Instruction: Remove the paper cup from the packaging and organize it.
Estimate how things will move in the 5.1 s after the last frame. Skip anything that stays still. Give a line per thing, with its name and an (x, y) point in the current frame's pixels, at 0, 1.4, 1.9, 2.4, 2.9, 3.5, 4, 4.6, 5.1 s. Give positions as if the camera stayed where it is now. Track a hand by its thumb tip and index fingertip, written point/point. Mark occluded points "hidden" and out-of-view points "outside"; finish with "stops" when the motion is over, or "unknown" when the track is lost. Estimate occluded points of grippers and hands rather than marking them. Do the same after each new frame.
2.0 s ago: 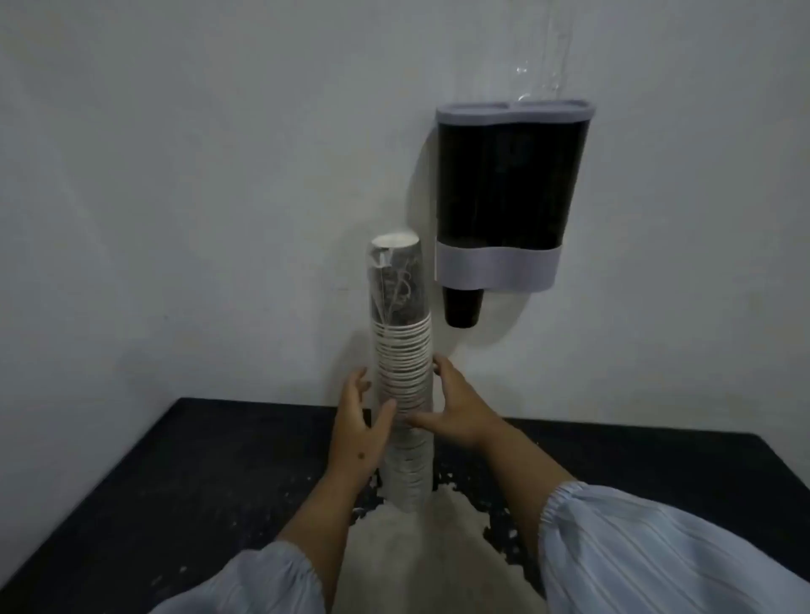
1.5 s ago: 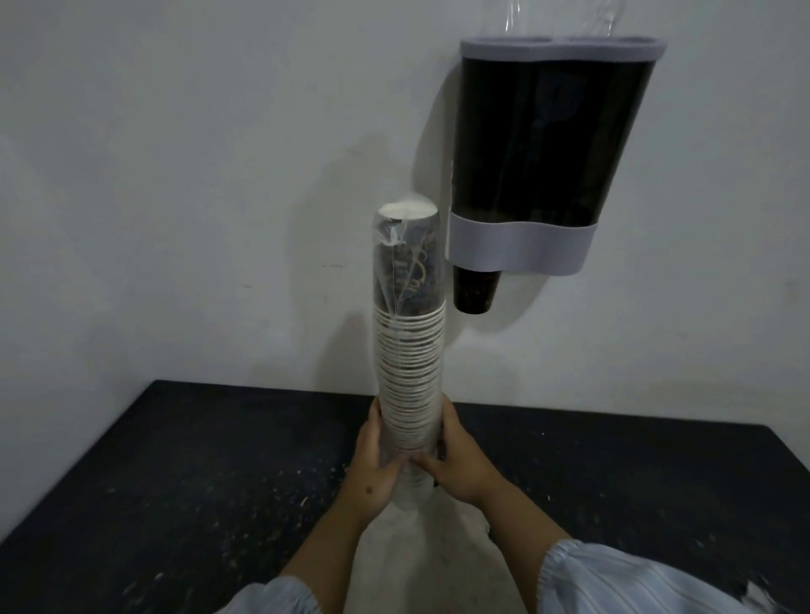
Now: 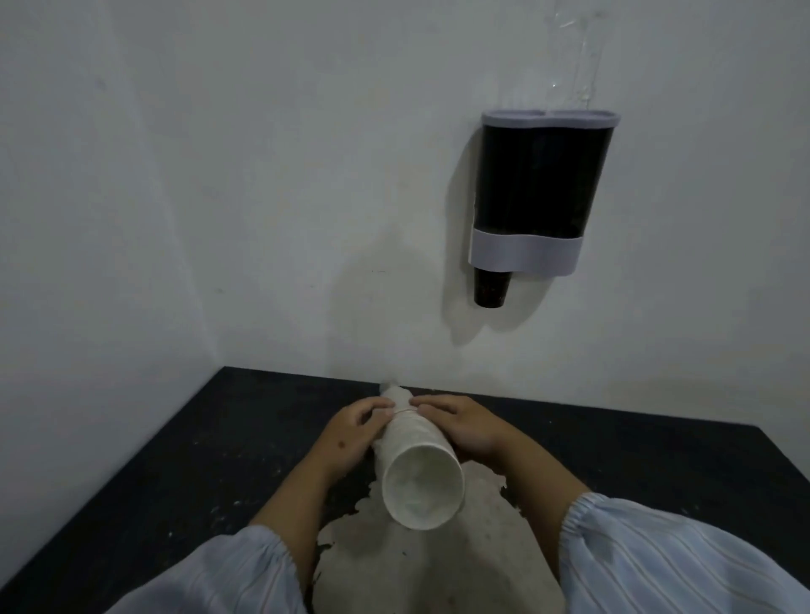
stack of paper cups: (410, 449) (434, 375) (438, 376) (435, 374) (434, 371) (435, 368) (434, 372) (435, 364) (433, 365)
clear plastic sleeve: (408, 443) (434, 377) (438, 376) (435, 371) (434, 375) (434, 398) (433, 403) (434, 425) (434, 419)
left hand: (392, 409)/(399, 404) (434, 258)/(418, 225) (446, 279)/(432, 261) (453, 289)/(407, 244) (458, 303)/(427, 253) (458, 349)/(428, 306) (446, 322)/(421, 281) (444, 373)/(423, 332) (398, 328)/(405, 334)
right hand: (414, 401)/(406, 396) (431, 298)/(464, 237) (437, 324)/(446, 281) (438, 319)/(473, 256) (430, 325)/(444, 270) (431, 366)/(439, 322) (434, 329)/(454, 272) (431, 375)/(447, 337) (465, 334)/(467, 326)

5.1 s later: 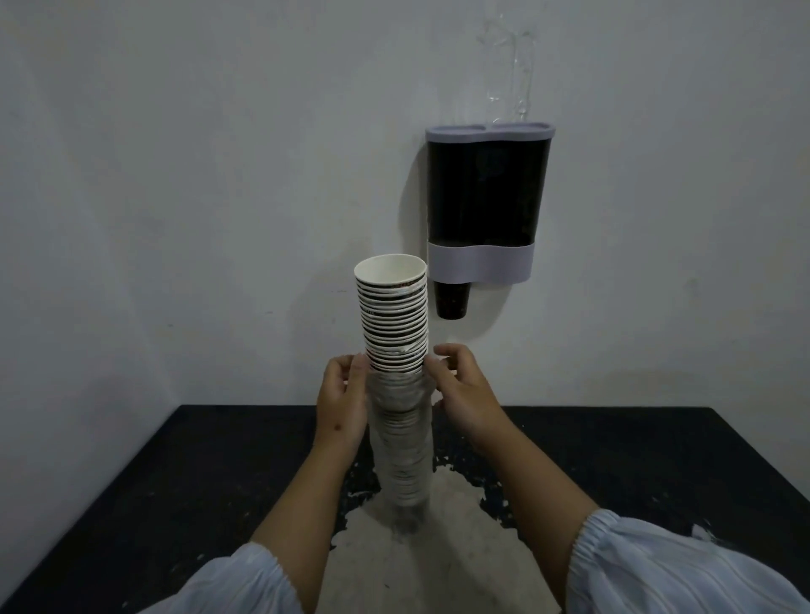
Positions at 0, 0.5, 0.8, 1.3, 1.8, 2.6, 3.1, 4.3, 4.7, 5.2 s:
left hand: (358, 352)/(366, 357) (360, 371)/(363, 371) (366, 371)/(361, 369) (368, 393)/(360, 378) (365, 402)/(366, 388) (361, 391)/(371, 406) (363, 425)/(373, 437) (370, 446)/(386, 455) (372, 446)/(385, 458) (376, 450)/(372, 435)
right hand: (427, 352)/(429, 343) (431, 372)/(426, 367) (417, 377)/(425, 365) (425, 394)/(425, 392) (426, 408)/(426, 407) (437, 384)/(436, 400) (437, 422)/(431, 434) (433, 453)/(435, 452) stops

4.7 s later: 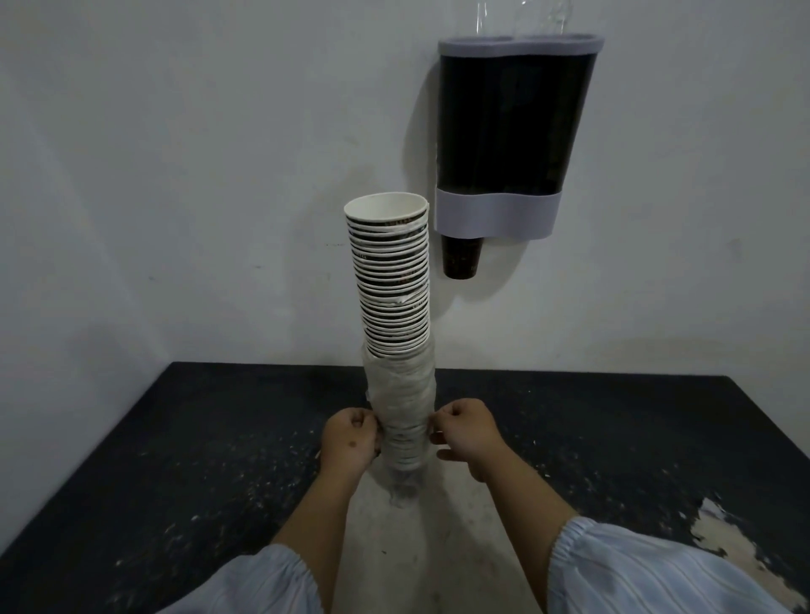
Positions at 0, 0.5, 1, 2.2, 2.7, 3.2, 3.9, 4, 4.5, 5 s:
clear plastic sleeve: (402, 422) (403, 431) (405, 438) (405, 445) (404, 451) (404, 453) (403, 463) (404, 465) (406, 471) (408, 475)
left hand: (369, 415)/(383, 429) (374, 421)/(370, 404) (409, 390)/(382, 342) (412, 415)/(387, 356) (412, 440)/(387, 386) (413, 459)/(390, 405) (413, 449)/(381, 374) (415, 448)/(386, 384) (414, 464)/(388, 410) (429, 478)/(402, 455)
right hand: (432, 421)/(437, 424) (436, 424)/(434, 422) (401, 410)/(416, 345) (401, 417)/(415, 354) (403, 441)/(412, 388) (406, 459)/(410, 397) (398, 450)/(407, 392) (400, 452)/(406, 395) (413, 464)/(415, 386) (404, 478)/(413, 422)

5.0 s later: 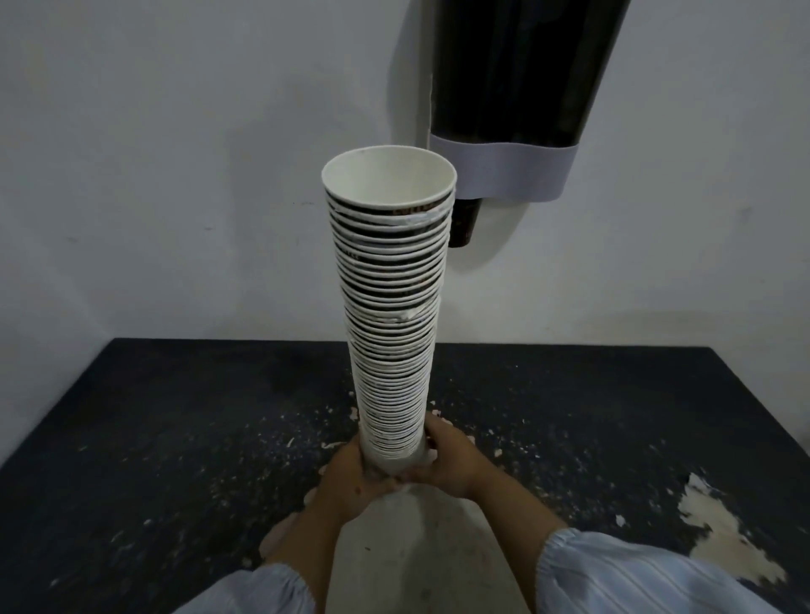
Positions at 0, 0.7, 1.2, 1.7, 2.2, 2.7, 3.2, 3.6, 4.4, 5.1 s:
stack of paper cups: (391, 314) (390, 307) (391, 302) (400, 298) (408, 264) (390, 316) (369, 326) (370, 331) (372, 336) (369, 347)
clear plastic sleeve: (395, 468) (383, 481) (385, 484) (386, 486) (351, 470) (289, 471) (299, 485) (308, 490) (324, 511) (461, 579)
left hand: (419, 473)/(386, 444) (411, 487)/(370, 413) unknown
right hand: (391, 474)/(399, 409) (377, 471)/(390, 403) (369, 474)/(397, 392) (369, 467)/(395, 392) (367, 442)/(398, 367) (357, 461)/(392, 388) (351, 467)/(391, 396) (351, 466)/(386, 401) (365, 486)/(408, 421) (467, 538)/(475, 500)

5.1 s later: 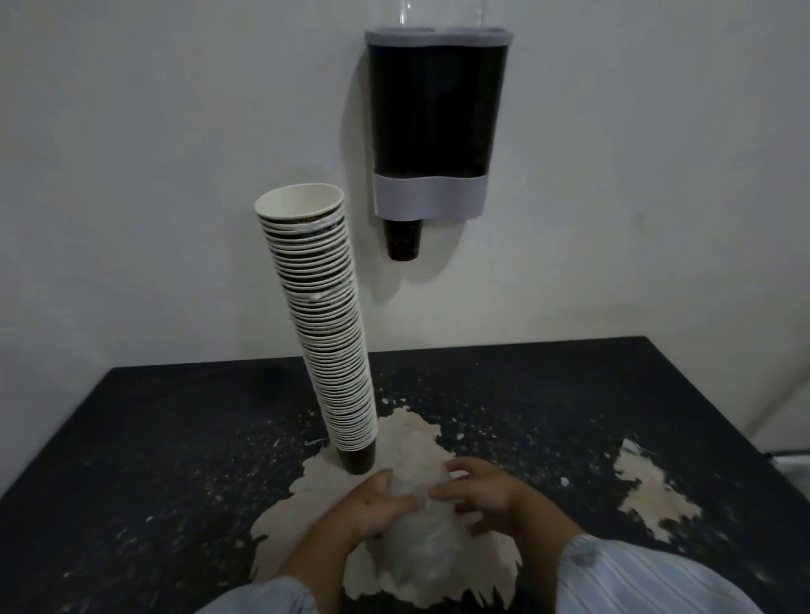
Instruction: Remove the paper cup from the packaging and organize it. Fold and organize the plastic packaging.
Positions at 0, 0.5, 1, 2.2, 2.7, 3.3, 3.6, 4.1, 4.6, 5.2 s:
clear plastic sleeve: (421, 532) (490, 440) (529, 415) (527, 366) (524, 341) (539, 316) (553, 330) (584, 366) (573, 366) (573, 354)
left hand: (433, 491)/(408, 474) (503, 436)/(466, 404) (506, 369)/(520, 381) (508, 322)/(506, 338) (464, 274)/(476, 274) (514, 301)/(465, 301) (553, 347)/(533, 333) (539, 343)/(535, 344) (550, 364)/(545, 354) (488, 340)/(497, 332)
right hand: (423, 493)/(433, 469) (516, 416)/(525, 411) (539, 382)/(529, 394) (546, 331)/(522, 347) (559, 394)/(548, 397) (570, 402)/(551, 393) (552, 408)/(534, 399) (572, 348)/(570, 350) (568, 347)/(556, 352) (595, 349)/(590, 351)

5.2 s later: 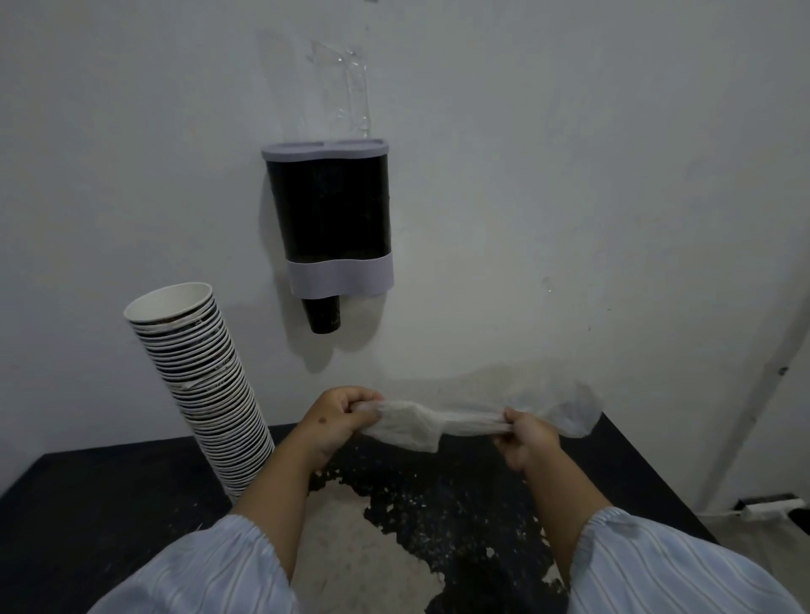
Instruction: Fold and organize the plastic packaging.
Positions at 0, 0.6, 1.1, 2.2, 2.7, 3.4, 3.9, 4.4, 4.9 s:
clear plastic sleeve: (471, 418) (443, 440) (458, 484) (474, 487) (452, 467) (481, 465) (473, 462) (458, 438) (453, 430)
left hand: (381, 410)/(388, 402) (391, 388)/(390, 390) (453, 421)/(427, 368) (367, 347)/(380, 340) (405, 375)/(406, 377) (354, 363)/(368, 337) (411, 360)/(410, 366) (412, 348)/(394, 351) (393, 418)/(398, 409)
right hand: (498, 410)/(500, 412) (434, 454)/(435, 411) (427, 406)/(425, 412) (412, 432)/(422, 413) (418, 395)/(422, 380) (442, 418)/(441, 411) (434, 392)/(420, 375) (447, 415)/(432, 401) (441, 403)/(424, 400)

